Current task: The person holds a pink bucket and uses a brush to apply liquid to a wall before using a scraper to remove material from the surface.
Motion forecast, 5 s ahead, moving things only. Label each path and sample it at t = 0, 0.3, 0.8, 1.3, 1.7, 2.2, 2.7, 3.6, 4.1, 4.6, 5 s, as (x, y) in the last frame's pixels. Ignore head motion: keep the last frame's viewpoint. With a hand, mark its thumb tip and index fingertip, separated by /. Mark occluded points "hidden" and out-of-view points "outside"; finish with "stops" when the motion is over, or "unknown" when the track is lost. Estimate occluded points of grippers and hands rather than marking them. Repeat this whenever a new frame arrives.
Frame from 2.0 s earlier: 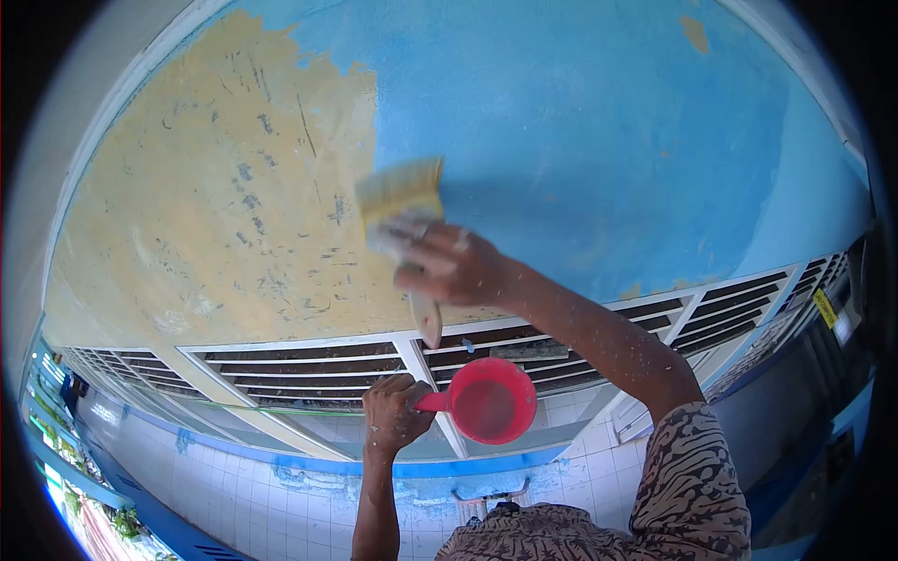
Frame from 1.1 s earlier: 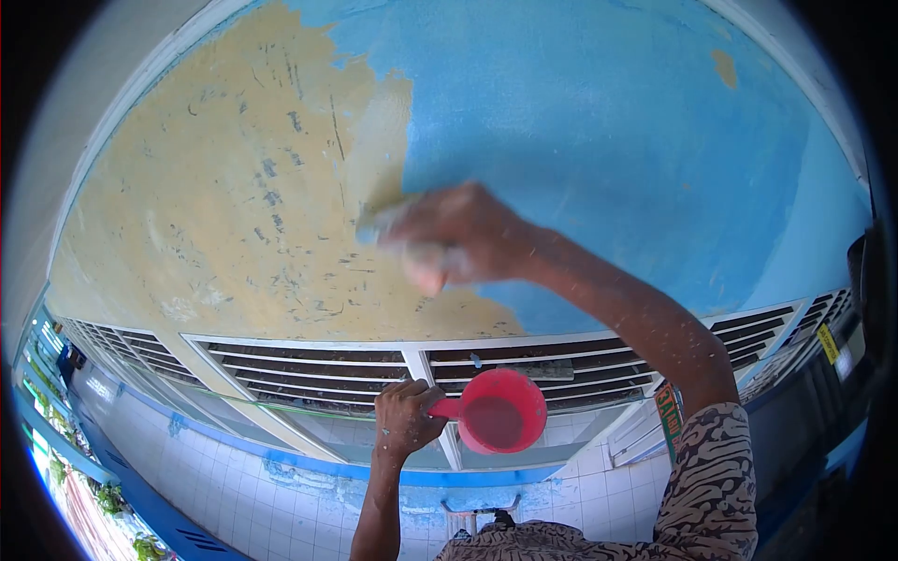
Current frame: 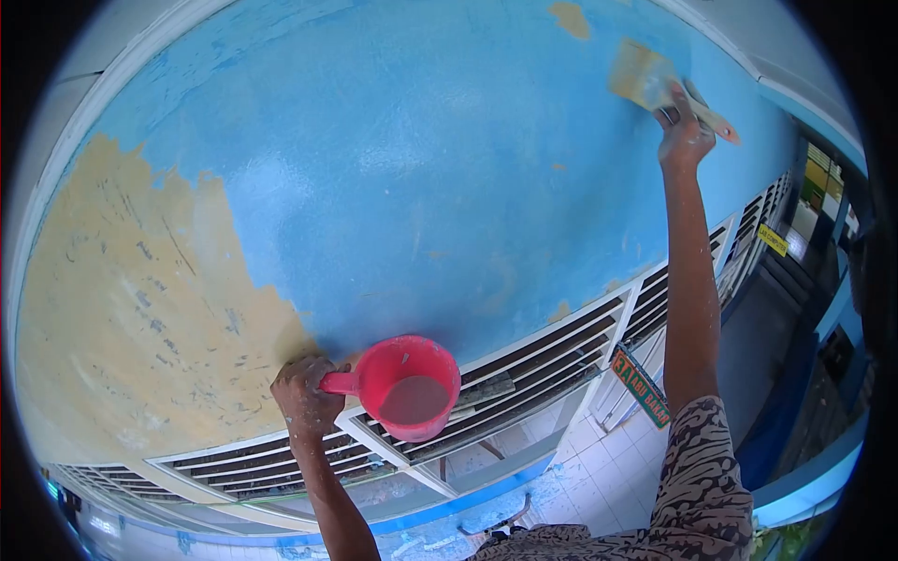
wide paintbrush with wooden handle: (665, 90) (679, 138) (605, 36) outside (696, 120) (694, 162) (668, 295) (427, 355) (425, 364) (453, 493) (459, 480)
pink plastic bucket with handle: (407, 386) (408, 386) (404, 386) (403, 387) (400, 386) (399, 387) (402, 386) (403, 425) (444, 477) (450, 477) (455, 497)
left hand: (342, 368)/(331, 373) (339, 363)/(330, 372) (338, 363)/(326, 378) (340, 364)/(328, 379) (340, 363)/(329, 375) (340, 363)/(326, 374) (340, 362)/(327, 373) (350, 420)/(339, 428) (405, 488)/(393, 497) (413, 502)/(407, 507) (418, 516)/(415, 520)
right hand: (677, 89)/(678, 83) (674, 146)/(684, 135) (619, 28)/(617, 17) (553, 12)/outside (706, 122)/(707, 113) (711, 150)/(721, 151) (672, 291)/(675, 291) (429, 379)/(421, 381) (429, 381)/(426, 382) (446, 499)/(451, 489) (456, 477)/(459, 472)

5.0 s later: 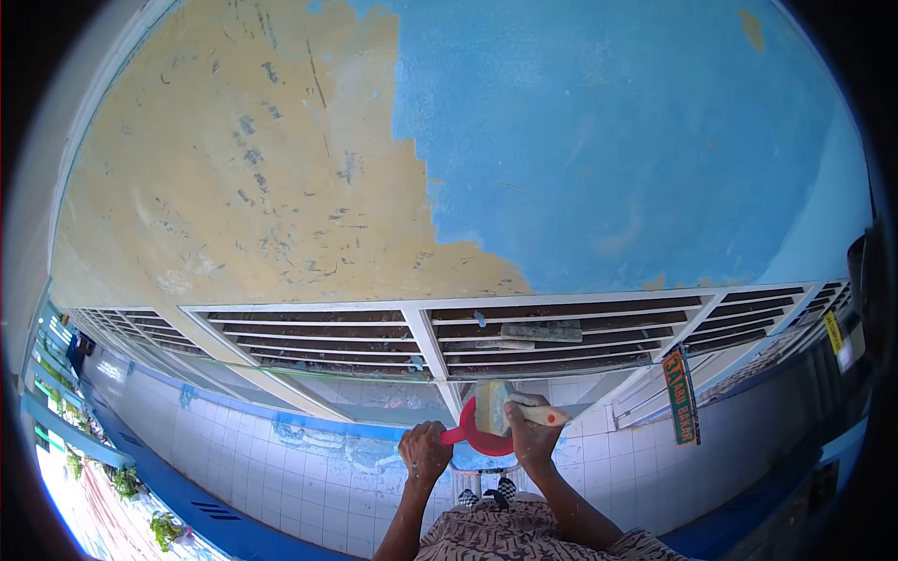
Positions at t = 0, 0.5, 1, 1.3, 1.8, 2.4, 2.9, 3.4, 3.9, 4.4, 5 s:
wide paintbrush with wooden handle: (509, 408) (491, 400) (517, 389) (531, 373) (612, 104) (736, 137) (775, 126) (693, 95) (423, 107) outside (830, 135)
pink plastic bucket with handle: (488, 425) (486, 404) (479, 384) (476, 378) (499, 364) (468, 396) (462, 351) (444, 316) (475, 337) (518, 401) (566, 348)
left hand: (444, 432)/(440, 435) (440, 418)/(433, 422) (434, 403)/(428, 409) (434, 396)/(426, 401) (446, 379)/(429, 385) (424, 401)/(409, 404) (401, 346)/(397, 336) (382, 305)/(375, 296) (416, 336)/(403, 329) (468, 393)/(450, 386) (524, 370)/(492, 354)
right hand: (509, 404)/(512, 400) (484, 404)/(487, 399) (515, 400)/(520, 390) (552, 371)/(554, 357) (612, 121)/(634, 95) (721, 129)/(744, 125) (757, 110)/(770, 111) (685, 101)/(704, 76) (433, 124)/(407, 84) outside (828, 128)/(833, 134)

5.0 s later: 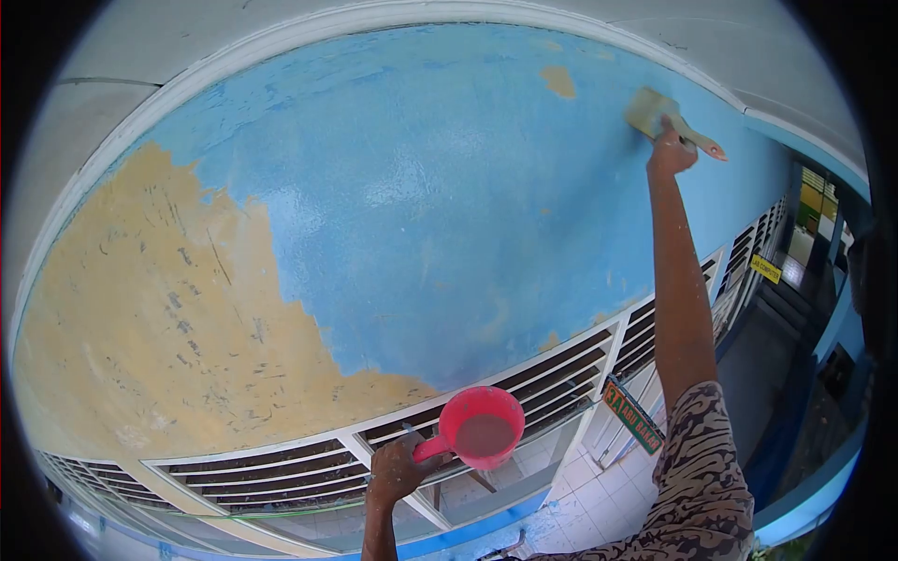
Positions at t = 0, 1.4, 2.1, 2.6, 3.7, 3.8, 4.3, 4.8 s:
wide paintbrush with wooden handle: (668, 122) (627, 184) (669, 277) (503, 358) (646, 322) (613, 331) (666, 282) (420, 333)
pink plastic bucket with handle: (481, 426) (529, 437) (493, 478) (498, 453) (469, 460) (469, 456) (475, 436) (487, 427)
left hand: (451, 456)/(421, 452) (509, 459)/(496, 474) (472, 495)/(456, 510) (476, 472)/(461, 485) (447, 485)/(435, 495) (449, 483)/(435, 490) (438, 470)/(420, 455) (450, 453)/(435, 439)
right hand: (664, 117)/(671, 119) (610, 176)/(618, 173) (657, 268)/(667, 276) (498, 376)/(496, 357) (635, 322)/(644, 317) (606, 338)/(612, 332) (659, 279)/(668, 275) (434, 322)/(408, 308)

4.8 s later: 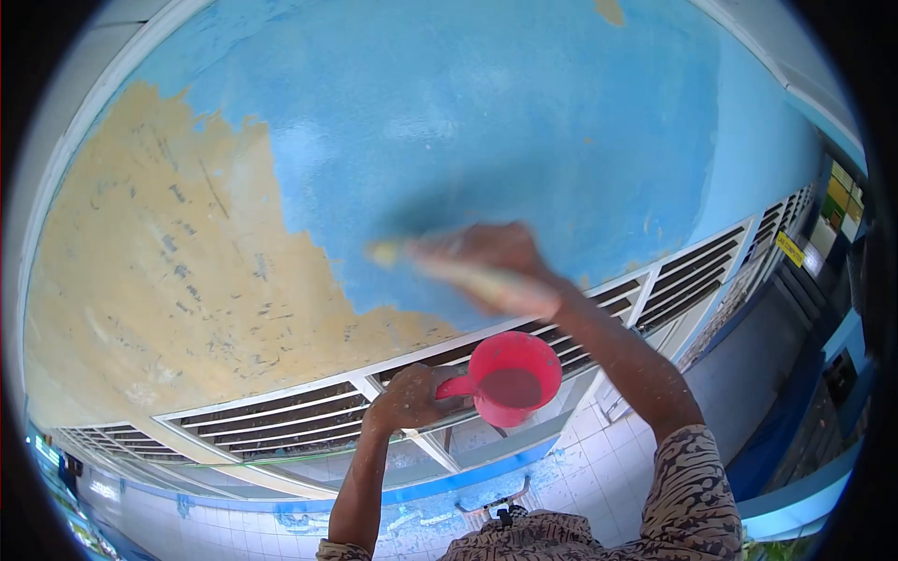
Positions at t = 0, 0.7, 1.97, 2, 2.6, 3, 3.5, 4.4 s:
wide paintbrush with wooden handle: (446, 266) (221, 265) (727, 96) (732, 124) (715, 73) (683, 250) (570, 240) (446, 453)
pink plastic bucket with handle: (512, 376) (471, 376) (428, 388) (422, 389) (444, 399) (439, 432) (451, 448) (451, 447)
left hand: (471, 403)/(455, 386) (424, 405)/(418, 382) (376, 430)/(355, 406) (372, 433)/(352, 408) (390, 438)/(381, 406) (389, 466)/(379, 442) (415, 485)/(401, 468) (438, 492)/(421, 485)
right hand: (463, 254)/(434, 237) (237, 243)/(196, 233) (728, 91)/(730, 99) (733, 118)/(734, 128) (709, 78)/(716, 82) (676, 243)/(688, 249) (572, 260)/(581, 236) (439, 461)/(437, 442)

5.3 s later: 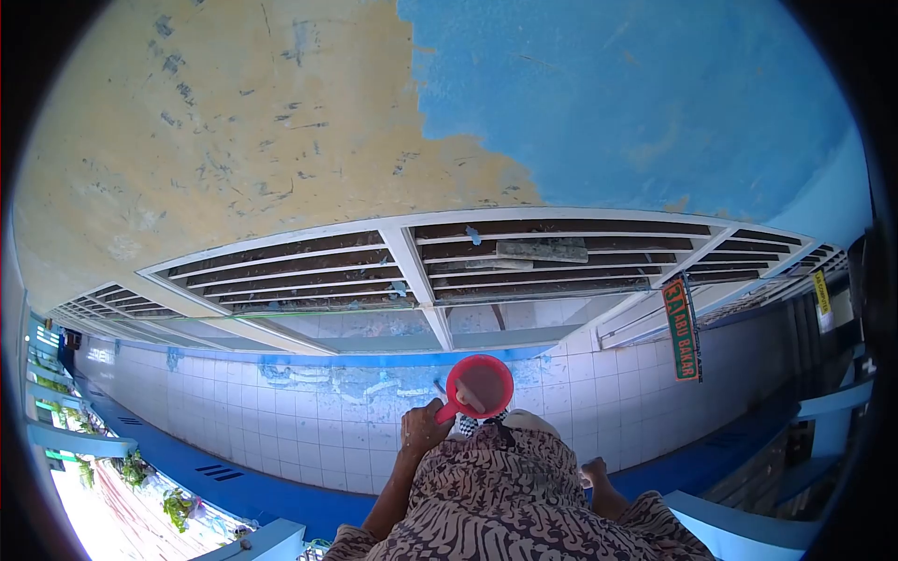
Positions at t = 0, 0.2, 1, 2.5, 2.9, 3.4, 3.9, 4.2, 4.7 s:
wide paintbrush with wooden handle: (470, 397) (472, 391) (490, 380) (492, 276) (490, 272) (494, 277) (493, 273) (492, 273) (473, 353)
pink plastic bucket with handle: (478, 387) (483, 384) (494, 378) (514, 278) (513, 270) (514, 274) (515, 272) (513, 274) (501, 357)
rectangular metal scraper: (542, 251) (542, 251) (542, 251) (606, 292) (641, 308) (653, 283) (638, 315) (615, 321) (623, 310)
left hand: (454, 415)/(441, 410) (451, 410)/(442, 405) (463, 392)/(456, 381) (476, 263)/(486, 230) (484, 266)/(486, 232) (486, 263)/(487, 232) (487, 260)/(489, 231) (483, 261)/(489, 231) (474, 334)/(479, 305)
right hand: (580, 469)/(581, 470) (581, 459)/(579, 462) (520, 374)/(509, 353) (606, 299)/(606, 282) (646, 317)/(648, 303) (670, 284)/(669, 263) (651, 311)/(651, 299) (630, 327)/(631, 309) (634, 322)/(631, 317)

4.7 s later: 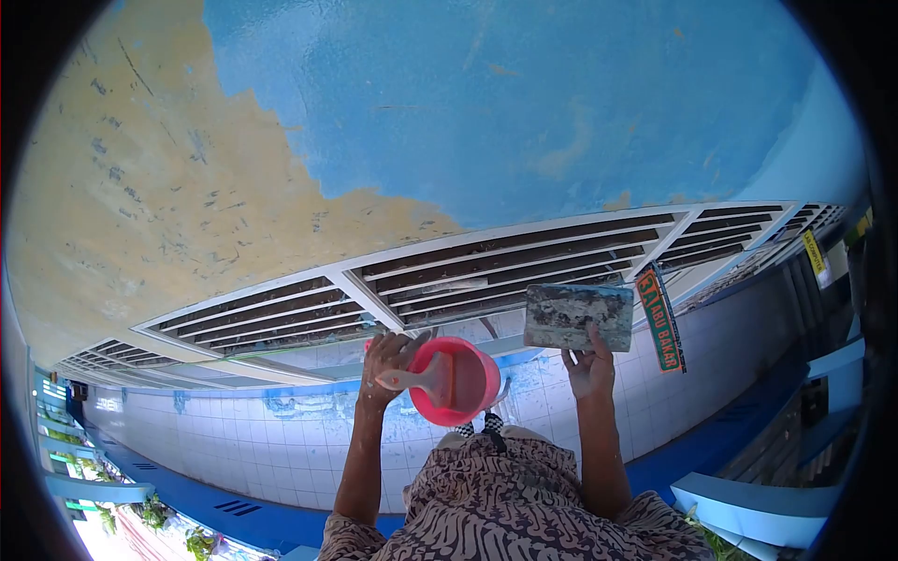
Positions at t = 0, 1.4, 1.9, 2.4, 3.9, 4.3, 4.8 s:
wide paintbrush with wooden handle: (424, 379) (419, 326) (385, 323) (407, 320) (373, 330) (385, 336) (368, 335)
pink plastic bucket with handle: (452, 380) (416, 351) (391, 348) (404, 347) (376, 356) (383, 358) (372, 360)
rectangular metal scraper: (578, 317) (492, 372) (469, 375) (463, 385) (442, 385) (446, 391) (441, 392)
left hand: (424, 361)/(424, 333) (430, 385)/(428, 387) (430, 394)/(414, 389) (437, 395)/(417, 384) (413, 398)/(395, 391) (417, 400)/(400, 394) (410, 400)/(392, 396)
right hand: (589, 329)/(589, 322) (517, 388)/(514, 371) (505, 379)/(494, 369) (447, 372)/(445, 348) (560, 398)/(555, 392) (466, 368)/(463, 358) (478, 378)/(477, 373)

